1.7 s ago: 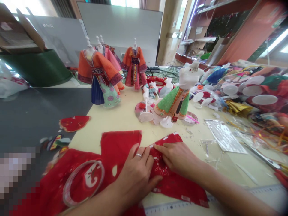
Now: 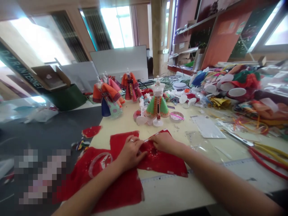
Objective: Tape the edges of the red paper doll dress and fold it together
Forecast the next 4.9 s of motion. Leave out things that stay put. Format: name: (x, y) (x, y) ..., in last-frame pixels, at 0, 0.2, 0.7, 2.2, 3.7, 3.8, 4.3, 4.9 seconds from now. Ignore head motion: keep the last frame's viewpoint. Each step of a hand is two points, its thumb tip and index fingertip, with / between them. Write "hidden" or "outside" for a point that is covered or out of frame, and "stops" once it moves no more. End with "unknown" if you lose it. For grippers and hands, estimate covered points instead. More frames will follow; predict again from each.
small white tape strip: hidden hidden hidden (146, 143) (184, 172) stops
left hand: (146, 150)/(145, 143) (133, 138)/(133, 134) (143, 151)/(144, 142) (146, 144)/(146, 145) (173, 206)/(178, 187) (174, 209)/(178, 184) (176, 215)/(177, 182) outside/(183, 185)
right hand: (155, 143)/(152, 144) (151, 145)/(153, 143) (151, 140)/(151, 136) (151, 143)/(149, 145) (200, 186)/(185, 176) stops

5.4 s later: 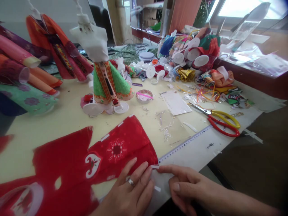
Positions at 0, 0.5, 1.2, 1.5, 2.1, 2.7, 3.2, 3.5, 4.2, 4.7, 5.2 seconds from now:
small white tape strip: (155, 167) (155, 167) (153, 170) (152, 172) (152, 173) (156, 173) (160, 173) (155, 167) stops
left hand: (157, 211)/(154, 184) (156, 210)/(152, 184) (154, 201)/(155, 164) (154, 201)/(156, 164) (155, 200)/(157, 164) (152, 200)/(154, 162) (153, 201)/(154, 160) (149, 198)/(150, 159) (146, 196)/(150, 164) stops
right hand: (170, 185)/(156, 171) (169, 190)/(157, 168) (168, 212)/(155, 176) (167, 214)/(151, 182) (167, 211)/(152, 181) (170, 203)/(155, 185) (169, 185)/(161, 179) (172, 191)/(159, 179) (167, 180)/(158, 170) (164, 185)/(153, 169) (165, 187)/(155, 171)

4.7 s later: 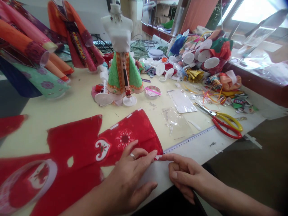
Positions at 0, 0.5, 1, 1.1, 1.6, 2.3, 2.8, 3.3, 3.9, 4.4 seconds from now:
small white tape strip: (158, 157) (159, 157) (159, 158) (159, 158) (163, 162) (161, 157) (161, 157) stops
left hand: (152, 180)/(158, 154) (152, 180)/(158, 153) (152, 181)/(159, 155) (152, 180)/(159, 154) (158, 186)/(163, 158) (157, 186)/(163, 163) (157, 186)/(162, 162) (153, 182)/(157, 155) (157, 186)/(164, 159) (149, 172)/(153, 145)
right hand: (169, 172)/(158, 159) (171, 173)/(160, 160) (168, 173)/(159, 161) (168, 173)/(159, 161) (169, 173)/(159, 161) (179, 168)/(167, 157) (170, 167)/(163, 162) (172, 166)/(164, 163) stops

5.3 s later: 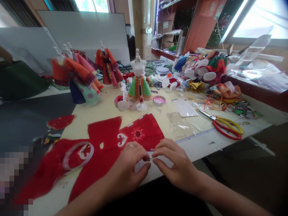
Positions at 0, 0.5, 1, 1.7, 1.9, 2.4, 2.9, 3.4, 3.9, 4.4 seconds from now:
small white tape strip: (152, 159) (149, 182) (162, 143) (149, 146) (148, 146) stops
left hand: (148, 161)/(150, 163) (139, 173)/(140, 161) (146, 168)/(146, 162) (137, 161)/(130, 162) (141, 166)/(133, 164) (141, 166)/(135, 163) (141, 166)/(137, 163) (142, 166)/(137, 162) (141, 166)/(138, 162) (144, 167)/(145, 156)
right hand: (157, 158)/(153, 159) (160, 178)/(158, 186) (172, 149)/(166, 145) (160, 147)/(152, 146) (159, 147)/(152, 146) (158, 148)/(151, 148) stops

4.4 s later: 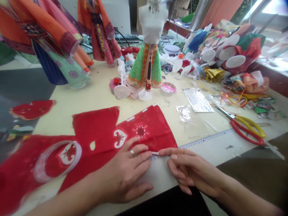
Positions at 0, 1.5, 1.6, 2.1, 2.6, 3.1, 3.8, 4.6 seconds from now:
left hand: (151, 183)/(153, 165) (152, 184)/(154, 164) (152, 183)/(154, 164) (152, 182)/(153, 165) (152, 181)/(163, 164) (156, 184)/(163, 164) (157, 185)/(163, 165) (158, 192)/(157, 163)
right hand: (170, 157)/(162, 155) (163, 165)/(155, 154) (163, 164)/(156, 155) (166, 161)/(159, 156) (167, 163)/(161, 158) (168, 162)/(160, 158) (166, 162)/(160, 159) (166, 163)/(157, 157)

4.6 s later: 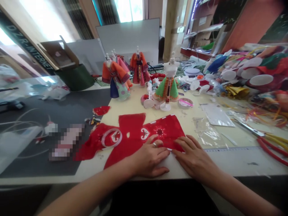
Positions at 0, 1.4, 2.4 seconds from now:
roll of white double-sided tape: (112, 139) (113, 137) (168, 148)
left hand: (169, 170)/(170, 153) (120, 143)/(120, 143) (160, 146)/(165, 136)
right hand: (177, 155)/(171, 150) (194, 157)/(187, 149) (190, 171)/(186, 156)

